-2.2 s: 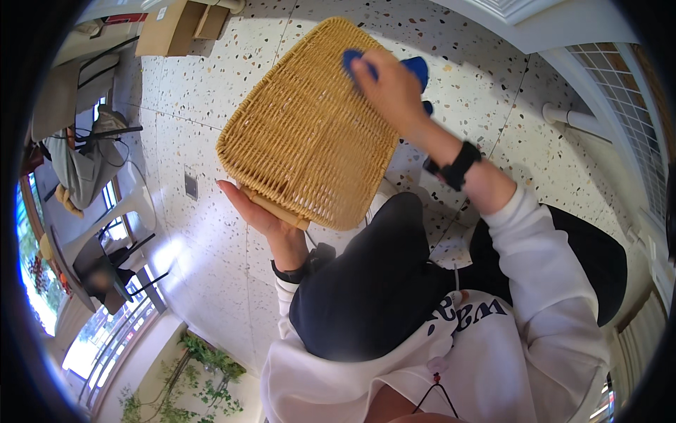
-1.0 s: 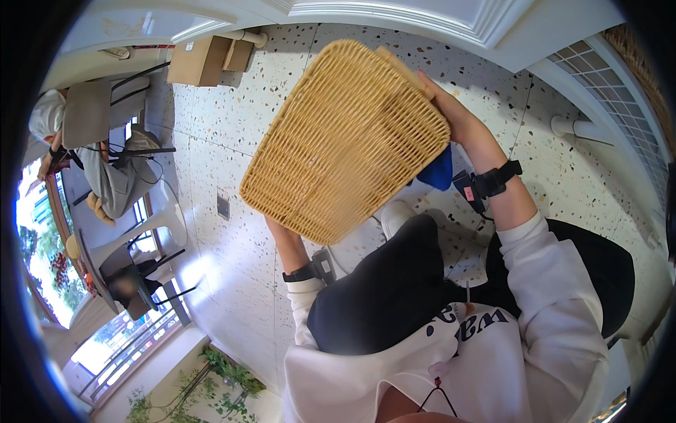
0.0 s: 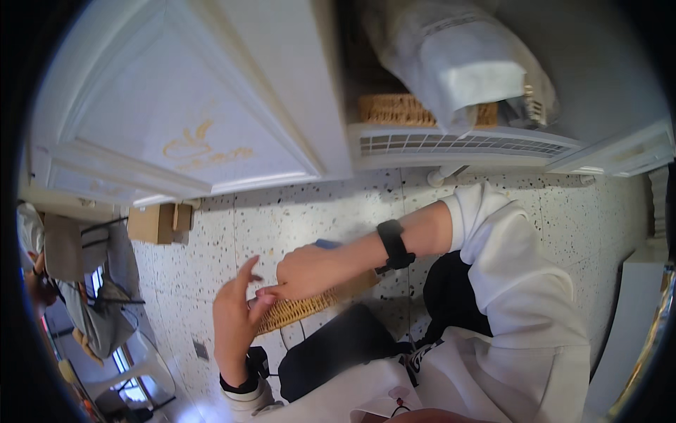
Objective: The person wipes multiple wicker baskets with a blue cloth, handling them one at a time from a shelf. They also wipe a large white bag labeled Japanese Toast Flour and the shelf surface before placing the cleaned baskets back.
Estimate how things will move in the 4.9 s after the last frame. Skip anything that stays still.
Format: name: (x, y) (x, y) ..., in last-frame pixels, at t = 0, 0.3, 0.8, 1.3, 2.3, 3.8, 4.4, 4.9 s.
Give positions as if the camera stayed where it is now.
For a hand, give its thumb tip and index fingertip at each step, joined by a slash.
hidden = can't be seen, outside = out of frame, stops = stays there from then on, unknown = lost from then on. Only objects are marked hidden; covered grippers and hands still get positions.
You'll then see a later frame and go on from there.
rectangular wicker basket with wooden handles: (312, 300) (341, 275) (358, 259) (392, 265) (385, 266) (521, 317) (540, 15) (413, 5)
blue cloth: (327, 245) (344, 220) (546, 163) (545, 155) (588, 122) (574, 48) (564, 53) (575, 84)
large white flour bag: (459, 58) (459, 58) (459, 58) (444, 45) (560, 37) (564, 57) stops
rectangular wicker tray with loop handles: hidden hidden hidden hidden (393, 23) outside outside (562, 1)
left hand: (268, 289)/(256, 266) (317, 287)/(293, 281) (362, 304)/(314, 275) (415, 294)/(392, 271) (407, 319)/(405, 283) outside (494, 59)/(515, 9) (406, 26)/(416, 16)
right hand: (262, 298)/(302, 289) (304, 256)/(334, 244) (537, 131)/(569, 99) (526, 117)/(536, 58) (629, 88)/(616, 94) unknown

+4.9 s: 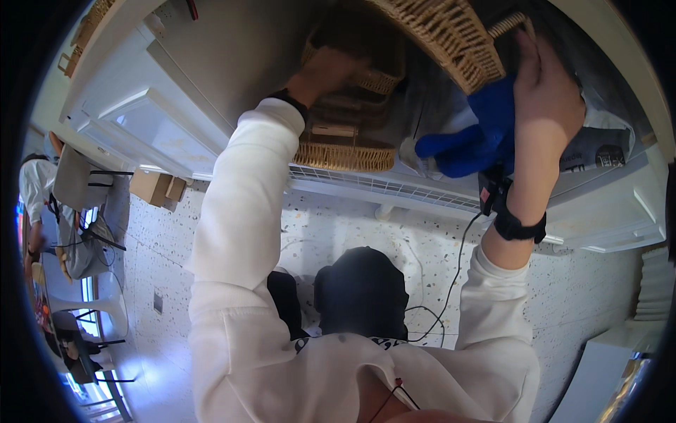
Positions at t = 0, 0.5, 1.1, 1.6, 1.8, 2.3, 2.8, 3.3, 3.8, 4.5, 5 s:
rectangular wicker basket with wooden handles: (357, 55) (355, 54) (355, 57) (350, 63) (355, 62) (365, 65) (357, 63) (341, 90) stops
blue cloth: (477, 132) (478, 286) (483, 354) (484, 342) (482, 343) (480, 341) (481, 340) (463, 285) (403, 88) (393, 80) (383, 88)
rectangular wicker tray with loop handles: (444, 37) (486, 158) (506, 280) (510, 264) (503, 269) (499, 266) (501, 266) (468, 146) (349, 36) (337, 50) (342, 37)
left hand: (354, 74)/(367, 64) (354, 84)/(359, 77) (359, 109)/(375, 99) (351, 117)/(362, 110) (359, 117)/(371, 103) (372, 107)/(367, 90) (369, 96)/(360, 86) (334, 46)/(331, 47) (274, 121)/(289, 108) (298, 115)/(304, 110) (325, 105)/(328, 89)
right hand: (521, 42)/(531, 37) (576, 265)/(561, 267) (557, 352)/(557, 343) (549, 334)/(558, 323) (545, 338)/(551, 333) (544, 331)/(549, 330) (544, 337)/(554, 329) (545, 253)/(554, 249) (388, 21)/(394, 16) (346, 40)/(351, 36) (361, 34)/(367, 30)

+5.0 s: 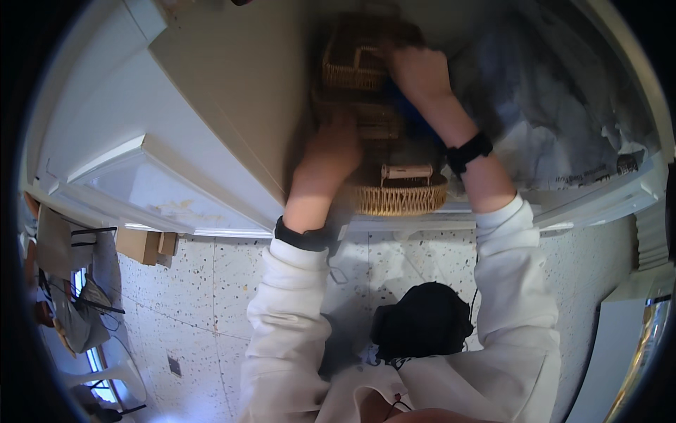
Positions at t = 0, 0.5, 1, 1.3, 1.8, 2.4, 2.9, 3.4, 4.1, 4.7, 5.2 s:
blue cloth: (412, 111) (399, 131) (445, 169) (427, 170) (420, 164) (502, 272) (501, 176) (484, 94) (462, 130) (485, 168) (488, 213)
rectangular wicker tray with loop handles: (364, 55) (354, 67) (365, 78) stops
round wicker basket: (399, 192) (399, 192) (399, 192) (399, 192) (399, 193) (398, 191) (451, 83) (416, 98) (429, 110) (443, 151) (486, 60)
left hand: (350, 136)/(348, 116) (346, 150)/(342, 129) (332, 143)/(333, 146) (340, 147)/(344, 137) (404, 197)/(376, 169) (421, 192)/(394, 160) (420, 95)/(390, 107) (337, 62)/(368, 67) (365, 78)/(370, 85) (401, 107)/(409, 115) (510, 74)/(470, 50)
right hand: (384, 51)/(388, 46) (359, 80)/(370, 72) (414, 146)/(421, 146) (397, 153)/(402, 153) (396, 133)/(395, 132) (550, 228)/(525, 216) (461, 232)/(520, 178) (485, 82)/(508, 50) (428, 155)/(471, 110) (476, 168)/(492, 139) (484, 226)/(494, 208)

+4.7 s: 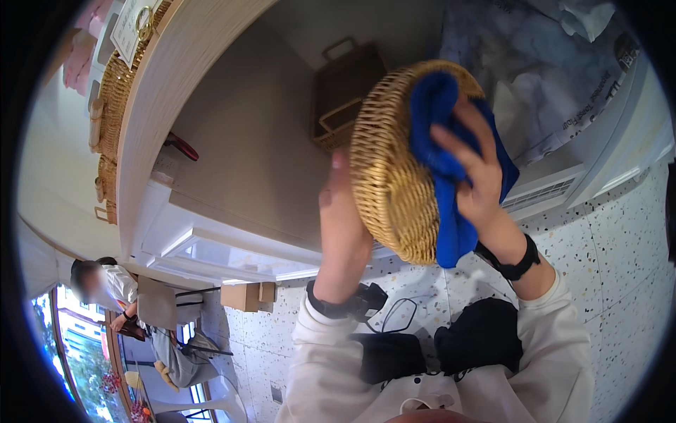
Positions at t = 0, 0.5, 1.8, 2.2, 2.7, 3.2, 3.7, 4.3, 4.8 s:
blue cloth: (449, 159) (498, 200) (509, 207) (502, 208) (488, 226) (496, 213) (403, 203) (409, 202) (430, 194)
round wicker basket: (414, 159) (382, 58) (334, 69) (332, 71) (350, 91) stops
left hand: (330, 151)/(362, 144) (371, 70)/(347, 72) (342, 94)/(334, 79) (343, 90)/(336, 84) (340, 92)/(335, 79) (374, 261)/(364, 228) (378, 253)/(362, 233) (382, 254)/(371, 239) (381, 257)/(368, 234)
right hand: (451, 160)/(428, 129) (504, 215)/(495, 193) (520, 229)/(509, 207) (516, 230)/(502, 206) (507, 237)/(491, 221) (513, 222)/(508, 190) (378, 182)/(359, 187) (388, 197)/(373, 186) (411, 183)/(395, 180)

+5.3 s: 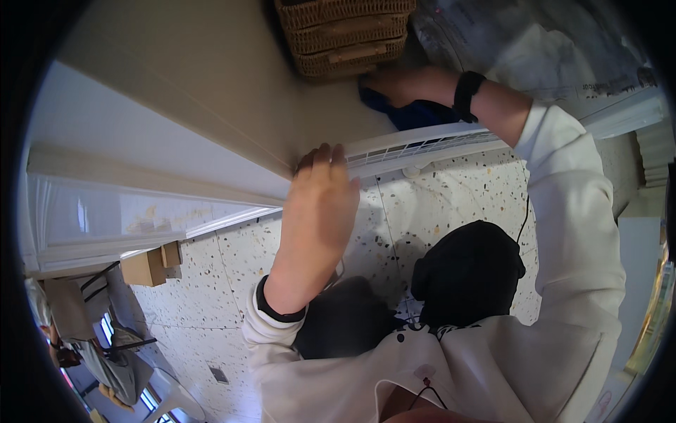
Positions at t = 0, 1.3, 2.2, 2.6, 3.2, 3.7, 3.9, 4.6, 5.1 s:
blue cloth: (407, 109) (421, 83) (367, 245) (365, 241) (356, 236) (359, 238) (367, 243) (444, 143) (368, 116)
large white flour bag: (528, 42) (528, 42) (528, 42) (528, 42) (528, 42) (528, 42) (541, 24) outside outside
left hand: (353, 179)/(340, 146) (366, 174)/(333, 118) (330, 268)/(332, 241) (331, 264)/(330, 236) (326, 260)/(323, 230) (332, 254)/(327, 232) (340, 249)/(336, 229) (468, 53)/(407, 26) (328, 8)/(303, 42)
right hand: (386, 99)/(362, 85) (431, 91)/(391, 69) (430, 129)/(432, 124) (427, 132)/(427, 126) (439, 153)/(433, 152) (572, 107)/(575, 100) (571, 79)/(571, 70) (471, 70)/(477, 23) (543, 35)/(538, 18)

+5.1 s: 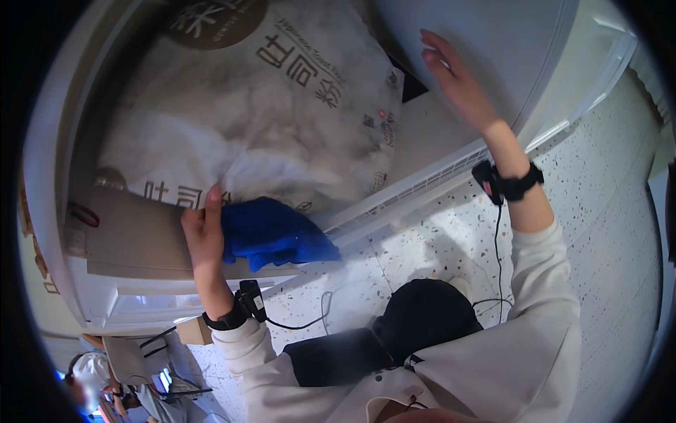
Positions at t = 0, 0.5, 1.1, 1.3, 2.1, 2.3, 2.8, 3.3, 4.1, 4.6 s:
blue cloth: (269, 233) (261, 224) (238, 213) (230, 218) (255, 222) (257, 220) (419, 200) (515, 184) hidden hidden
large white flour bag: (259, 106) (262, 96) (283, 104) (283, 116) (290, 134) (291, 132) (291, 123) (293, 100) (349, 88) (326, 98)
left hand: (214, 185)/(220, 201) (201, 186)/(198, 181) (175, 171)/(166, 163) (169, 174)/(152, 163) (216, 171)/(213, 157) (218, 170)/(215, 155) (394, 182)/(410, 138) (424, 81)/(419, 75) (437, 162)/(433, 148) (442, 153)/(438, 141)
right hand: (419, 57)/(417, 36) (383, 14)/(372, 5) (395, 6)/outside (420, 26)/(417, 19) (425, 73)/(422, 60) (424, 75)/(421, 59) (412, 206)/(417, 147) (527, 190)/(534, 153) unknown

